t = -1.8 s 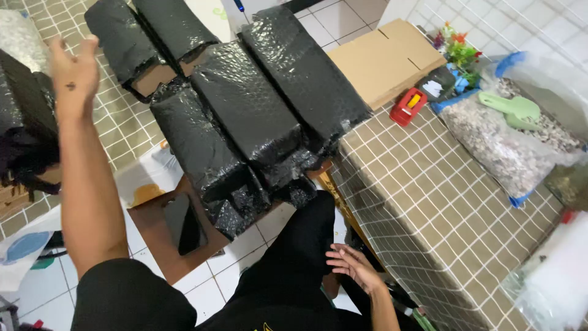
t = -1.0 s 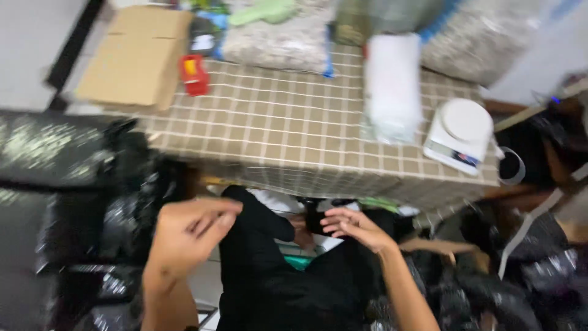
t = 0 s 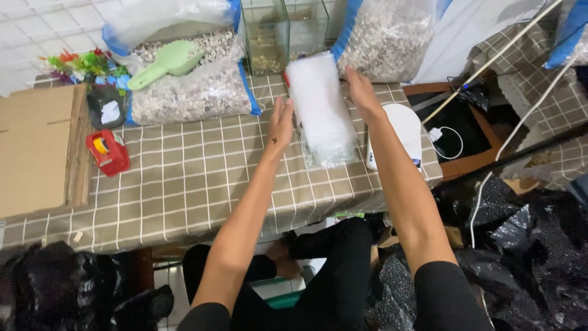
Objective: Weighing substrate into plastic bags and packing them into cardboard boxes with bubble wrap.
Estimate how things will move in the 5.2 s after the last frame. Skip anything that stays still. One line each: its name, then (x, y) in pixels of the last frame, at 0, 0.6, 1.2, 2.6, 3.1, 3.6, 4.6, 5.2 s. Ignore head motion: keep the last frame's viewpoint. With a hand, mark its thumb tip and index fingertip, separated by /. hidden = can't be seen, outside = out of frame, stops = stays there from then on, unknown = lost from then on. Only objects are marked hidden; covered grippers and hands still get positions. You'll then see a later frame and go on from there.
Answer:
clear plastic bag: hidden hidden hidden hidden hidden hidden (317, 108) (317, 120)
left hand: (290, 98)/(280, 96) (304, 90)/(292, 83) (312, 94)/(293, 69) (380, 263)/(377, 259) (372, 283)/(375, 270) (256, 227)/(265, 206) (193, 190)/(197, 184) (196, 192)/(199, 186)
right hand: (344, 63)/(346, 71) (348, 57)/(340, 67) (427, 201)/(404, 191) outside/(401, 321) (396, 275)/(400, 271) (380, 197)/(383, 192) (317, 125)/(321, 120) (342, 89)/(341, 93)

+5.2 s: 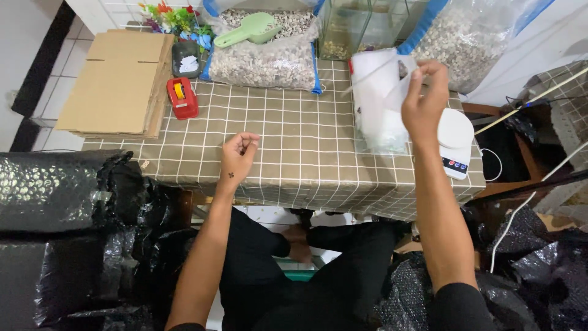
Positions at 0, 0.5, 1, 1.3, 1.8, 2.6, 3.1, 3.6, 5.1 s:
clear plastic bag: (388, 97) (352, 152) (326, 163) (312, 158) (290, 131) (294, 141) (294, 145) (293, 147) (297, 123)
left hand: (255, 144)/(260, 139) (316, 201)/(286, 133) (283, 165)/(281, 168) (275, 159)/(277, 171) (237, 109)/(243, 111) (297, 174)/(300, 170) (297, 178)/(298, 177) (285, 180)/(284, 177) (245, 36)/(223, 17)
right hand: (420, 71)/(419, 74) (384, 117)/(376, 119) (361, 139)/(332, 140) (363, 179)/(354, 153) (339, 158)/(337, 175) (320, 161)/(314, 170) (316, 176)/(314, 171) (298, 183)/(299, 180) (328, 144)/(321, 137)

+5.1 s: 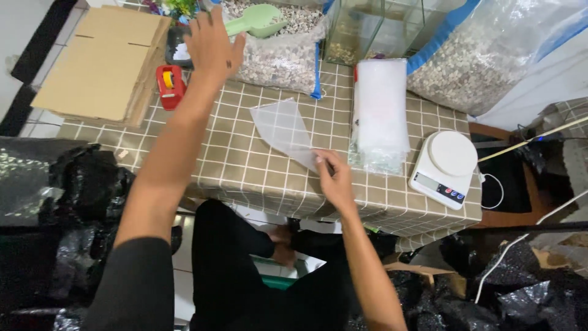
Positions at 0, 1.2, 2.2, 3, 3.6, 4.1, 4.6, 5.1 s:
clear plastic bag: (287, 133) (288, 133) (283, 135) (281, 131) (282, 129) (281, 130) (280, 132) (275, 139)
light green plastic scoop: (256, 20) (295, 11) outside (241, 4) (246, 9) (246, 17) stops
left hand: (242, 32)/(219, 9) (288, 17)/(279, 3) (218, 4)/(225, 12) (236, 5)/outside (242, 14)/outside (243, 26)/(237, 5) (249, 29)/(241, 14) (244, 29)/(232, 10)
right hand: (318, 160)/(310, 151) (318, 157)/(310, 153) (314, 159)/(307, 154) (312, 156)/(306, 153) (312, 156)/(305, 152) (311, 157)/(303, 153) (312, 160)/(304, 155) (295, 170)/(293, 164)

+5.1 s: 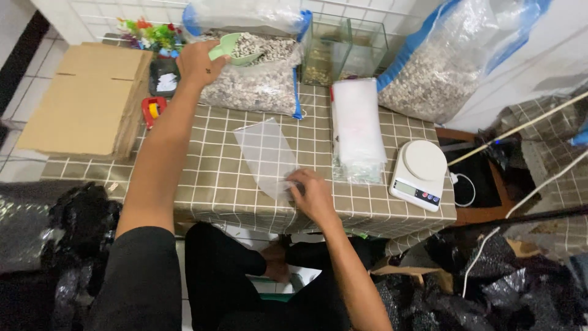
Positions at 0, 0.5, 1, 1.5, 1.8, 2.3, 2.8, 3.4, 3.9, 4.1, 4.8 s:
clear plastic bag: (268, 157) (318, 157) (296, 154) (302, 151) (304, 145) (308, 142) (305, 143) (293, 143) (299, 142) (300, 142) (277, 158)
light green plastic scoop: (235, 49) (219, 46) (207, 38) (219, 25) (223, 32) (229, 45) (227, 49) (215, 93) (234, 166) (236, 169) (248, 127)
left hand: (230, 56)/(217, 40) (215, 54)/(200, 40) (203, 48)/(188, 35) (215, 33)/(198, 18) unknown
right hand: (289, 185)/(287, 179) (338, 160)/(337, 153) (283, 186)/(279, 176) (294, 172)/(292, 165) (299, 166)/(297, 159) (304, 158)/(305, 149) (298, 162)/(297, 150) (278, 155)/(278, 155) (278, 153)/(274, 148) (281, 152)/(278, 146) (283, 122)/(273, 117)

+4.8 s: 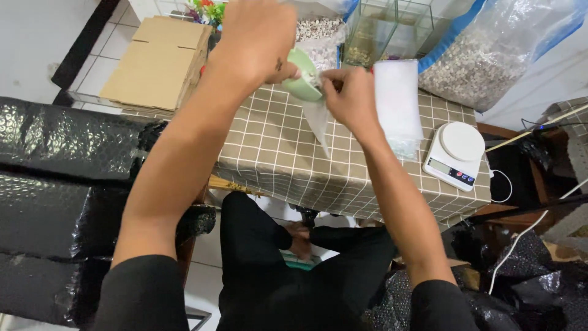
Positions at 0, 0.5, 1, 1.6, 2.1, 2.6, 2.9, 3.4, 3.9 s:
clear plastic bag: (318, 118) (328, 116) (330, 116) (336, 111) (338, 120) (358, 103) (406, 98) (496, 161) (514, 146)
light green plastic scoop: (301, 75) (331, 69) (266, 14) (284, 30) stops
left hand: (292, 77)/(272, 57) (302, 29)/(320, 42) (260, 28)/(239, 18) (299, 50)/(287, 25) (348, 87)/(352, 54) (351, 49)/(363, 43) (382, 42)/(389, 5) (444, 218)/(472, 183) (475, 207)/(462, 188)
right hand: (328, 83)/(318, 79) (355, 81)/(349, 75) (351, 83)/(345, 78) (328, 125)/(340, 103) (345, 123)/(352, 120) (387, 96)/(389, 100) (446, 85)/(443, 90) (562, 144)/(561, 150) (558, 208)/(562, 120)

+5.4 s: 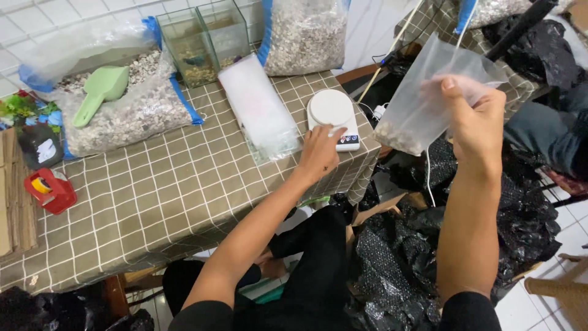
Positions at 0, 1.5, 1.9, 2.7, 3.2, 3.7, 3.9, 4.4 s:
clear plastic bag: (432, 97) (344, 52) (342, 54) (343, 90) (343, 90) (234, 127) (199, 140) (104, 85)
left hand: (331, 148)/(344, 126) (206, 163)/(213, 154) (206, 163)/(214, 153) (208, 161)/(213, 155) (208, 162)/(212, 156) (258, 197)/(248, 156) (231, 181)/(225, 169) (110, 83)/(129, 89)
right hand: (444, 78)/(430, 85) (349, 49)/(342, 57) (346, 56)/(348, 49) (346, 82)/(350, 64) (341, 97)/(340, 97) (232, 138)/(235, 144) (198, 135)/(198, 137) (208, 174)/(203, 174)

